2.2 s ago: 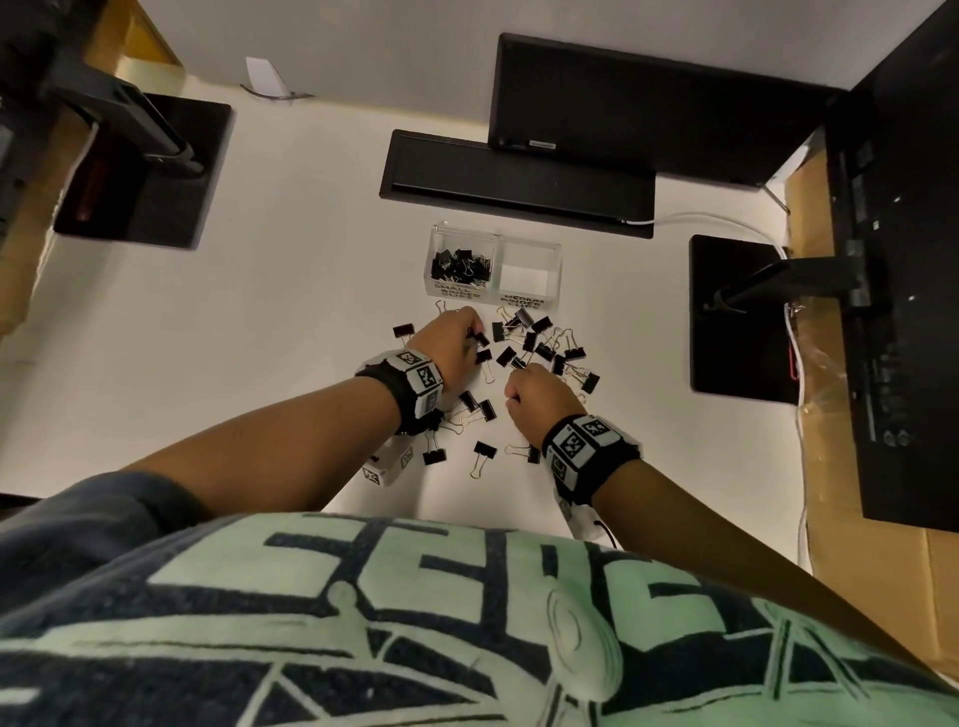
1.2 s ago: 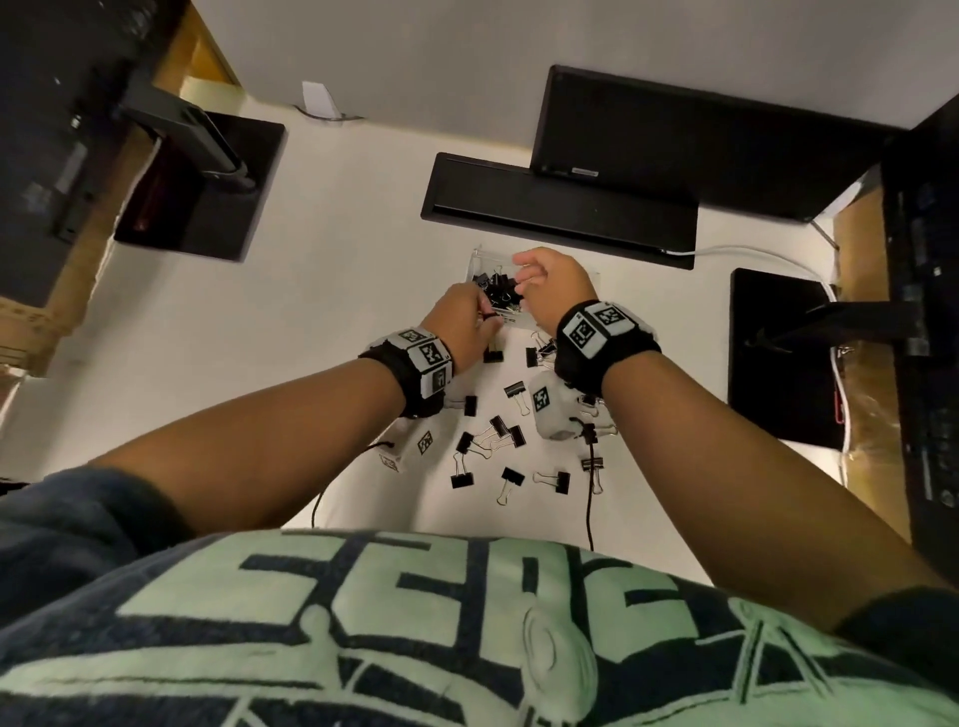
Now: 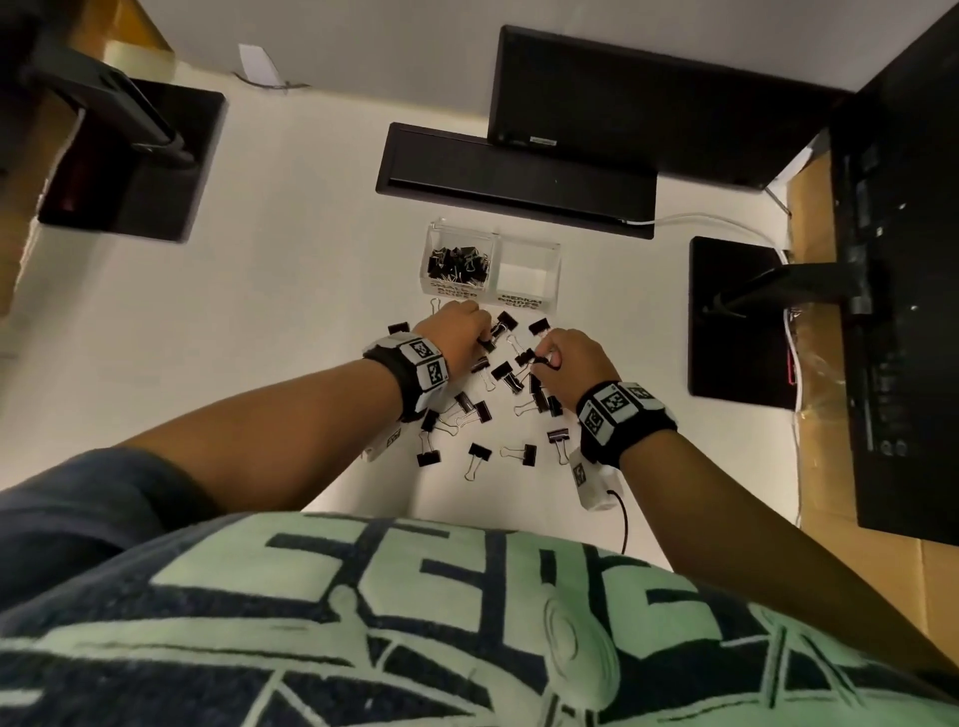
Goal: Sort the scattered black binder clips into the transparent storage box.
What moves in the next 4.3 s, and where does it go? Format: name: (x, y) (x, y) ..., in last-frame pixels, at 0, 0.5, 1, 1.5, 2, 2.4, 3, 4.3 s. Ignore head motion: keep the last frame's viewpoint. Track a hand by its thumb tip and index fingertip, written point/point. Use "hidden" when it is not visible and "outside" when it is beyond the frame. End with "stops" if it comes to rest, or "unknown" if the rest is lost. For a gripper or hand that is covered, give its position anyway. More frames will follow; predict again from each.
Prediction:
left hand: (476, 342)/(483, 336) (492, 351)/(481, 331) (464, 346)/(465, 324) (506, 349)/(514, 335) (502, 339)/(504, 324) (514, 365)/(525, 349) (481, 365)/(491, 355) (437, 331)/(446, 325)
right hand: (539, 364)/(537, 361) (520, 347)/(504, 314) (519, 340)/(517, 336) (574, 338)/(576, 332) (573, 358)/(572, 346) (588, 369)/(579, 360) (562, 380)/(563, 382) (478, 414)/(470, 388)

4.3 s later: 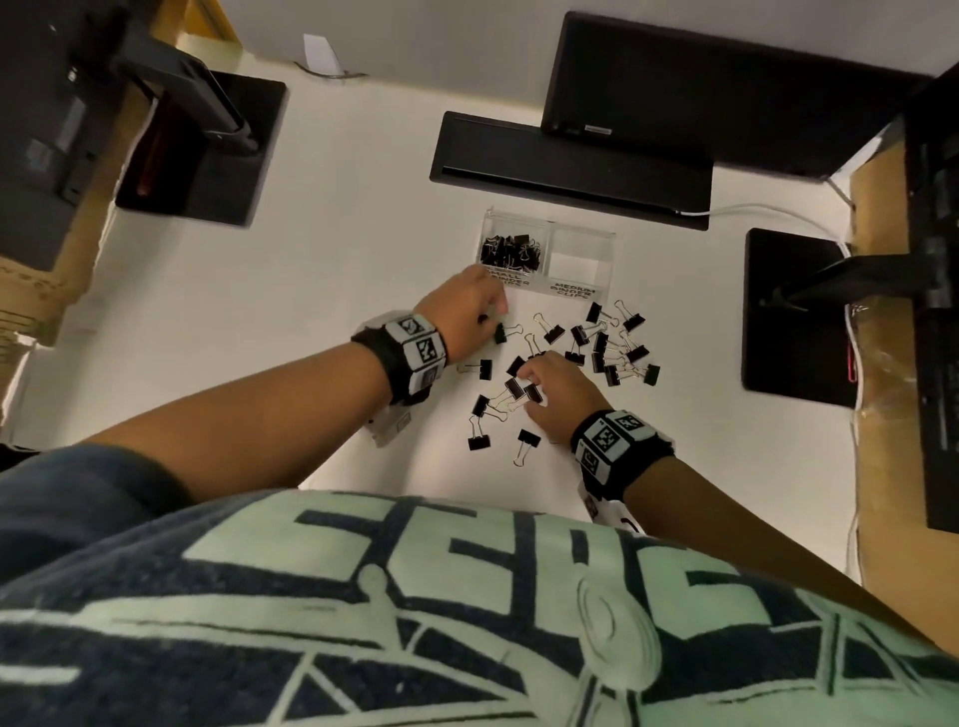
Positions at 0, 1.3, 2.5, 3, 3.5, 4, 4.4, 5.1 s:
black binder clip: (485, 369) (483, 367) (571, 244) hidden hidden hidden hidden hidden
black binder clip: hidden hidden hidden (597, 355) (586, 366) (595, 268) hidden hidden
left hand: (492, 316)/(501, 311) (473, 374)/(491, 355) (575, 248)/(583, 237) (554, 361)/(553, 339) (537, 367)/(546, 350) (530, 378)/(545, 352) (518, 381)/(539, 351) (535, 373)/(547, 356)
right hand: (529, 400)/(520, 375) (535, 354)/(533, 347) (636, 337)/(630, 320) (587, 368)/(602, 327) (598, 377)/(578, 367) (602, 273)/(600, 261) (613, 251)/(608, 235) (638, 337)/(629, 326)

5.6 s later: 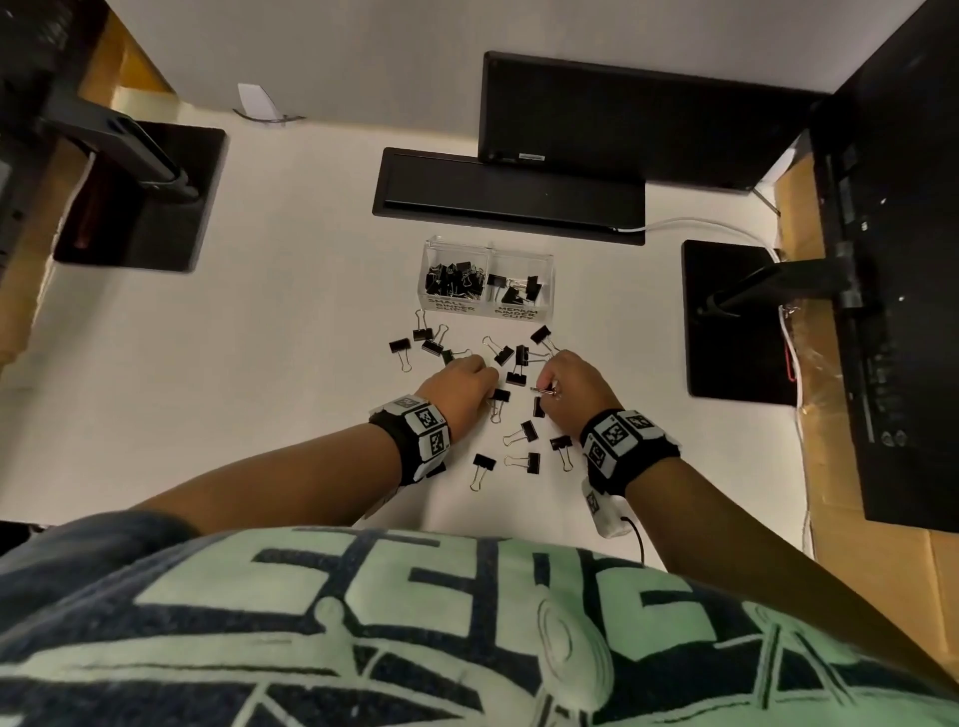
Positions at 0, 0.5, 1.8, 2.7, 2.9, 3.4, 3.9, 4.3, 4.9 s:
black binder clip: (515, 379) (515, 379) (513, 385) (530, 339) (521, 354) (527, 322) (527, 280) hidden hidden
black binder clip: (503, 355) (503, 355) (503, 355) (503, 353) (503, 352) (494, 365) (510, 276) (526, 285) hidden
left hand: (484, 396)/(483, 391) (481, 393)/(494, 374) (490, 386)/(500, 376) (505, 327)/(513, 328) (496, 355)/(508, 344) (501, 372)/(494, 348) (520, 279)/(510, 260) (520, 285)/(524, 270) (542, 418)/(545, 391)
right hand: (552, 393)/(542, 389) (534, 345)/(534, 340) (518, 391)/(523, 380) (523, 349)/(524, 331) (527, 364)/(514, 344) (526, 332)/(518, 308) (539, 280)/(530, 254) (596, 364)/(584, 357) (571, 422)/(572, 410)

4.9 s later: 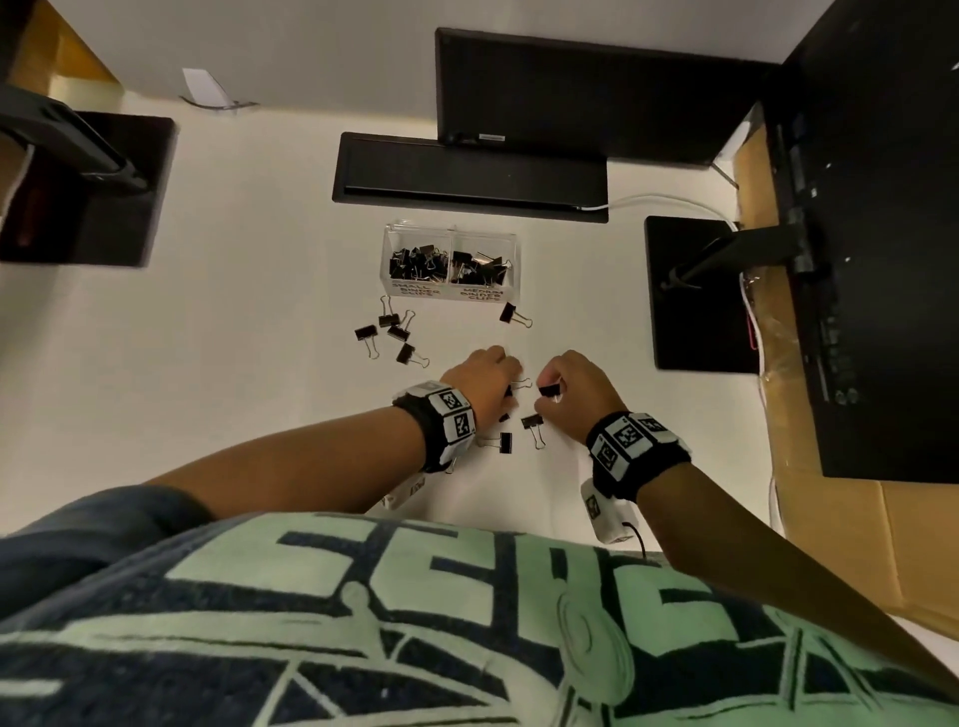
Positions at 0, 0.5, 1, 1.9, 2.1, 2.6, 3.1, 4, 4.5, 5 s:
black binder clip: (456, 445) (456, 445) (456, 445) (456, 445) (456, 445) (456, 445) (456, 445) (430, 411) hidden hidden
black binder clip: (505, 442) (505, 442) (505, 442) (505, 442) (505, 442) (505, 442) (505, 442) (496, 381) (468, 258) hidden
black binder clip: (532, 421) (533, 418) (542, 372) (479, 250) hidden hidden hidden hidden hidden hidden
black binder clip: (508, 390) (488, 395) (479, 393) (462, 390) (468, 320) (484, 254) hidden hidden hidden hidden
left hand: (513, 397)/(514, 371) (488, 404)/(498, 390) (480, 413)/(486, 399) (449, 389)/(456, 380) (467, 323)/(473, 316) (465, 264)/(479, 249) (471, 323)/(486, 302) (430, 419)/(438, 395) (344, 332)/(354, 340) (378, 335)/(357, 320)
right hand: (541, 399)/(541, 388) (531, 425)/(526, 413) (536, 377)/(531, 366) (485, 255)/(474, 235) (509, 244)/(494, 240) (489, 329)/(513, 304) (513, 358)/(508, 358) (487, 392)/(487, 377) (461, 261)/(460, 240) (408, 368)/(408, 357)

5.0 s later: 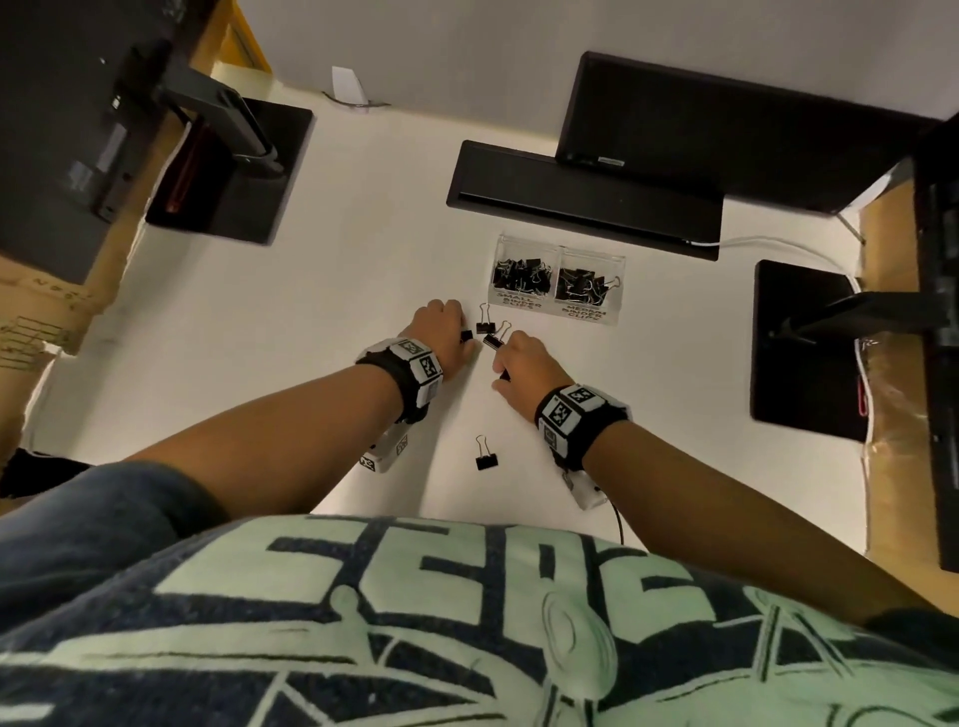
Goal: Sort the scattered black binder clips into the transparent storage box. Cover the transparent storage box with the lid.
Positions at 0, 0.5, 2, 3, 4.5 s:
black binder clip: (485, 327) (485, 327) (486, 329) (465, 361) hidden
black binder clip: (493, 340) (493, 340) (493, 340) (494, 374) hidden
black binder clip: (503, 375) (607, 268) hidden hidden hidden
left hand: (475, 340)/(456, 323) (474, 339)/(467, 330) (471, 340)/(479, 327) (468, 368)/(468, 352) (502, 225)/(499, 217)
right hand: (499, 378)/(499, 366) (601, 267)/(599, 260) (489, 474)/(481, 459) (503, 378)/(497, 365) (608, 267)/(587, 265)

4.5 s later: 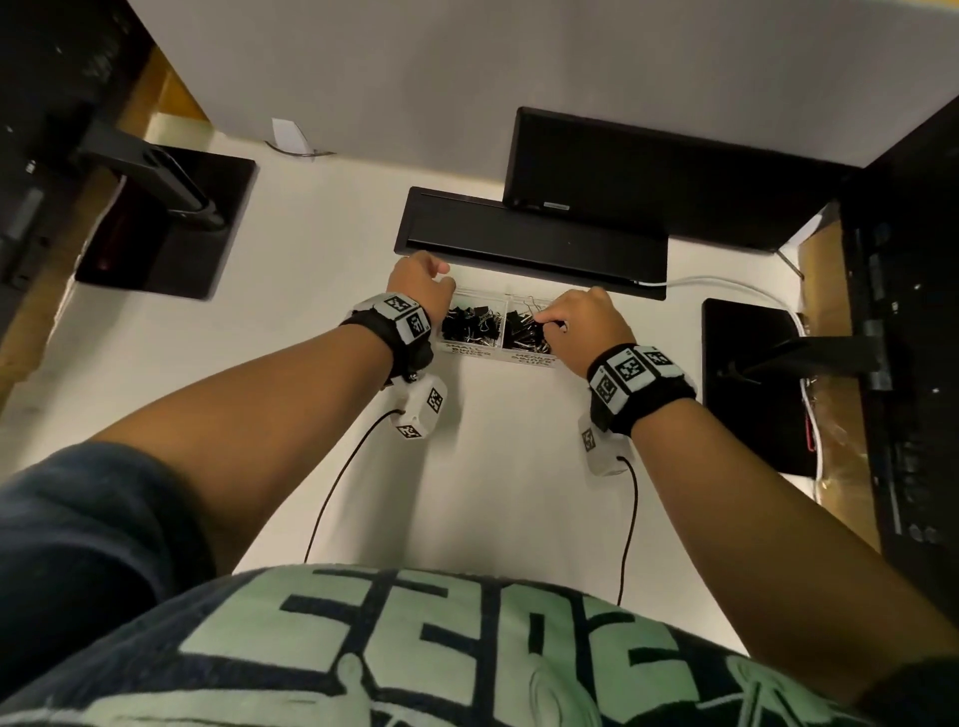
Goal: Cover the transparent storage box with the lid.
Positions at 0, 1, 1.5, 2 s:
transparent plastic lid: hidden (511, 295) (516, 258) (505, 323)
left hand: (446, 276)/(444, 268) (459, 280)/(447, 271) (441, 281)/(455, 255) (442, 307)/(461, 304)
right hand: (553, 317)/(533, 313) (576, 308)/(548, 297) (586, 288)/(572, 275) (552, 348)/(550, 328)

